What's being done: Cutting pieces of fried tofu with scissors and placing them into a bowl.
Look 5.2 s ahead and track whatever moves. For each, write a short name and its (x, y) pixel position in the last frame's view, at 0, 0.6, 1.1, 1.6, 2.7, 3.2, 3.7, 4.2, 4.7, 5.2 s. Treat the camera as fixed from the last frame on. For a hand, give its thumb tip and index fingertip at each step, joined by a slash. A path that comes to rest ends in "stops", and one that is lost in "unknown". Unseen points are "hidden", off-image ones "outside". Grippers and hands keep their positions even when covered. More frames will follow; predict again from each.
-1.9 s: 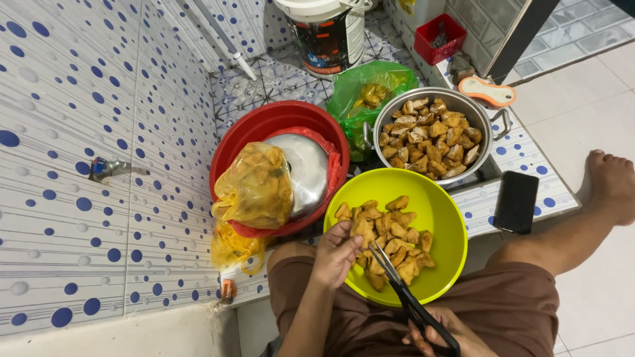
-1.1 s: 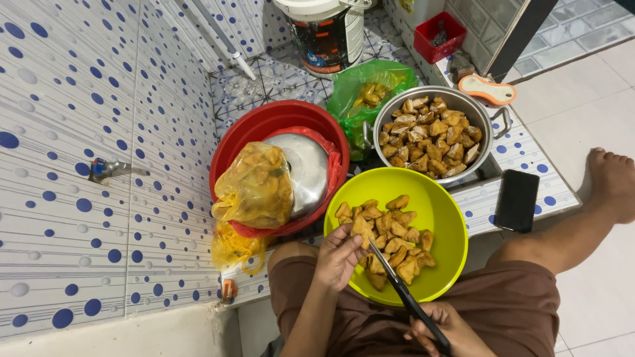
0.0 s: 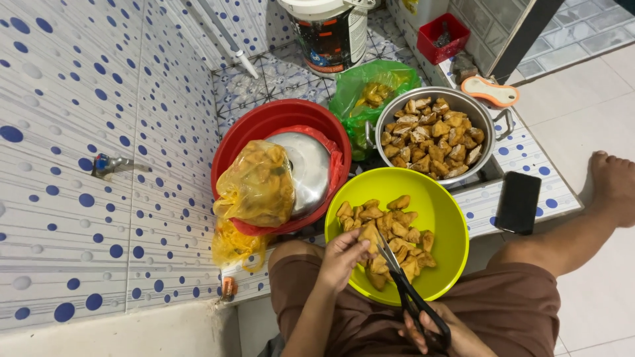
black-handled scissors: (406, 288) (414, 285) (412, 285) (413, 285) (397, 301) (397, 302) (398, 297) (399, 296) stops
fried tofu piece: hidden hidden hidden hidden (349, 243) (351, 237) (358, 236) (358, 236) (361, 236) (365, 237)
left hand: (365, 245)/(369, 233) (312, 233)/(320, 216) (260, 201)/(260, 198) (279, 196)/(270, 197) (342, 244)/(342, 229) (347, 238)/(345, 223) (357, 244)/(354, 225) (357, 244)/(353, 225) (358, 245)/(355, 227) (365, 249)/(362, 230)
right hand: (424, 317)/(410, 327) (435, 309)/(417, 324) (434, 312)/(416, 323) (435, 309)/(417, 324) (412, 338)/(404, 335) (413, 338)/(408, 339) (417, 332)/(410, 337) (411, 330)/(414, 335) (418, 332)/(411, 337) (415, 323)/(410, 331)

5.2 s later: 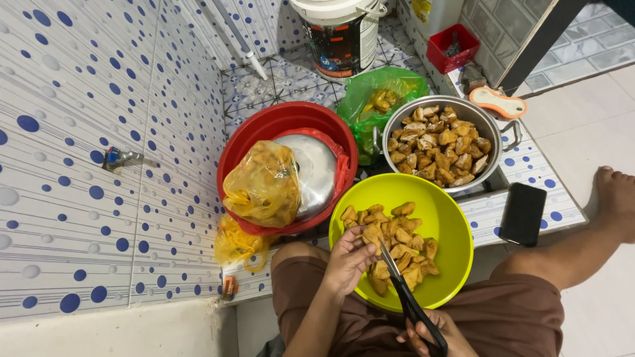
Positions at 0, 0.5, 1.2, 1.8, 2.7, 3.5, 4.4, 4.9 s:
black-handled scissors: (405, 292) (409, 291) (411, 288) (428, 278) (424, 280) (425, 282) (419, 286) (416, 292)
fried tofu piece: hidden hidden hidden hidden hidden hidden (300, 223) (366, 246)
left hand: (371, 247)/(369, 229) (377, 255)/(375, 238) (367, 247)/(366, 231) (312, 220)/(314, 211) (283, 206)/(281, 200) (281, 215)/(274, 206) (291, 230)/(294, 215) (362, 252)/(363, 236)
right hand: (419, 324)/(413, 332) (424, 322)/(416, 331) (430, 321)/(411, 326) (448, 305)/(426, 318) (448, 309)/(424, 321) (448, 309)/(424, 321) (439, 320)/(418, 325) (436, 335)/(421, 335)

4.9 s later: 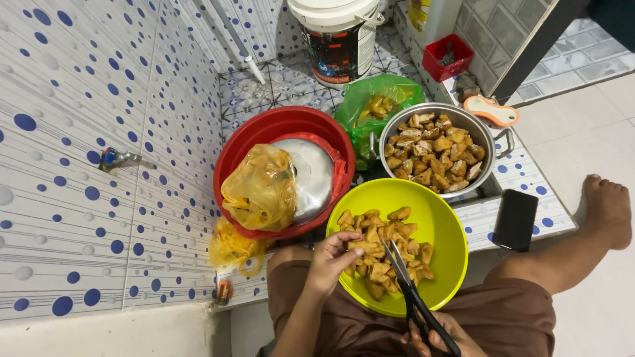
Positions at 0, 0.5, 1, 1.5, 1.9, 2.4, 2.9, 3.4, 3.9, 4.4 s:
black-handled scissors: (412, 294) (405, 306) (401, 309) (400, 308) (401, 303) (403, 303) (404, 298) (398, 295) (406, 296) (406, 296)
left hand: (359, 253)/(360, 237) (353, 247)/(359, 223) (349, 246)/(355, 230) (359, 251)/(362, 230) (365, 255)/(367, 232) (360, 250)/(361, 230) (372, 262)/(376, 242) (370, 262)/(375, 245) (340, 243)/(338, 226) (262, 213)/(264, 212)
right hand: (432, 336)/(417, 336) (426, 352)/(414, 347) (424, 353)/(416, 349) (423, 350)/(417, 352) (419, 343)/(418, 344) (421, 345)/(416, 347) (424, 339)/(416, 343) (415, 335)/(416, 342) (431, 331)/(413, 336) (430, 329)/(414, 341)

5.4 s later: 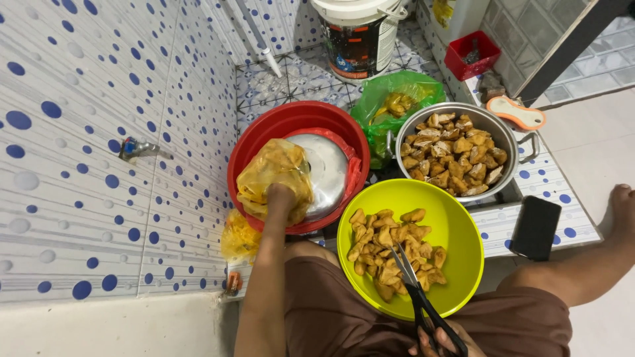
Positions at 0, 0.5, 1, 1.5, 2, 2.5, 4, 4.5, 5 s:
black-handled scissors: (418, 296) (411, 295) (401, 309) (406, 307) (405, 303) (417, 301) (425, 299) (447, 288) (442, 287)
fried tofu piece: hidden (251, 188) (358, 230) (372, 235) (376, 237) (389, 241) hidden hidden hidden
left hand: (285, 190)/(283, 194) (257, 191)/(255, 183) (351, 239)/(352, 217) (365, 244)/(365, 221) (371, 247)/(371, 224) (383, 252)/(384, 232) (367, 258)/(370, 242) (324, 228)/(326, 213) (278, 198)/(278, 199)
right hand: (441, 332)/(423, 340) (439, 338)/(414, 326) (423, 355)/(409, 349) (432, 350)/(414, 347) (420, 345)/(422, 348) (437, 341)/(420, 342) (442, 335)/(426, 338) (462, 314)/(439, 324) (456, 315)/(436, 326)

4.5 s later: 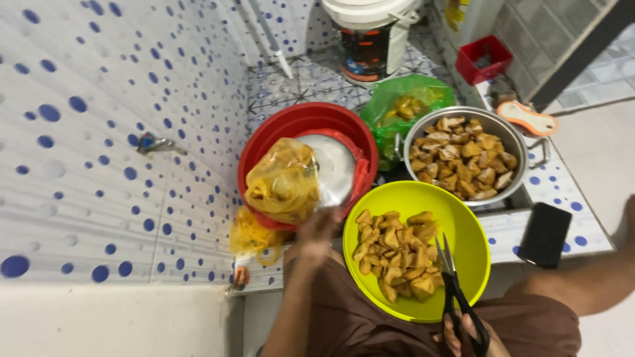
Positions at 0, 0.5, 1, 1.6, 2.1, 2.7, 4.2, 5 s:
black-handled scissors: (453, 289) (449, 287) (450, 288) (446, 288) (431, 288) (426, 291) (416, 293) (418, 292)
fried tofu piece: hidden hidden hidden (277, 189) (308, 202) (390, 241) (391, 234) (395, 236)
left hand: (333, 224)/(335, 209) (286, 194)/(285, 195) (293, 180)/(291, 179) (271, 196)/(271, 189) (298, 211)/(301, 196) (384, 243)/(388, 231) (387, 245)/(388, 224) (389, 247)/(391, 226)
right hand: (469, 315)/(445, 324) (463, 315)/(442, 326) (465, 317)/(444, 317) (462, 317)/(443, 328) (447, 325)/(430, 324) (434, 327)/(425, 332) (434, 323)/(424, 339) (432, 320)/(424, 334)

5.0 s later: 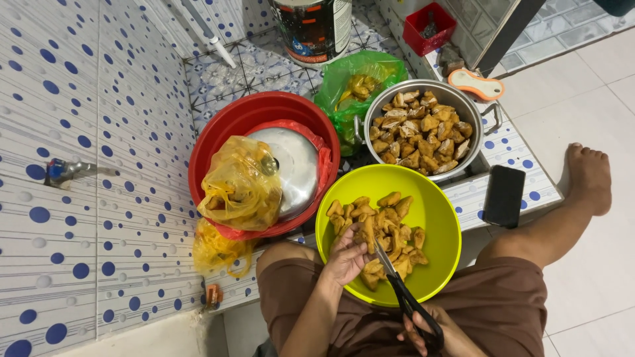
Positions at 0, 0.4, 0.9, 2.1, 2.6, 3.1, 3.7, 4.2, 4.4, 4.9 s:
black-handled scissors: (399, 287) (403, 280) (403, 277) (434, 264) (438, 265) (445, 264) (441, 265) (441, 267) (438, 268) (390, 299)
fried tofu piece: (368, 233) (378, 243) (377, 243) hidden hidden hidden hidden hidden hidden hidden
fried tofu piece: hidden hidden hidden hidden hidden hidden hidden hidden (220, 198) (338, 235)
left hand: (364, 246)/(363, 224) (375, 253)/(376, 231) (377, 256)/(377, 233) (362, 230)/(352, 198) (384, 257)/(395, 233) (338, 226)/(339, 224) (248, 192)/(242, 187) (243, 197)/(245, 193) (229, 204)/(224, 196) (332, 246)/(337, 232)
right hand: (415, 314)/(410, 328) (421, 303)/(407, 321) (422, 300)/(409, 319) (459, 288)/(432, 305) (462, 287)/(436, 304) (467, 288)/(441, 303) (465, 288)/(439, 303) (464, 292)/(441, 309) (461, 294)/(438, 307) (417, 339)/(401, 331)

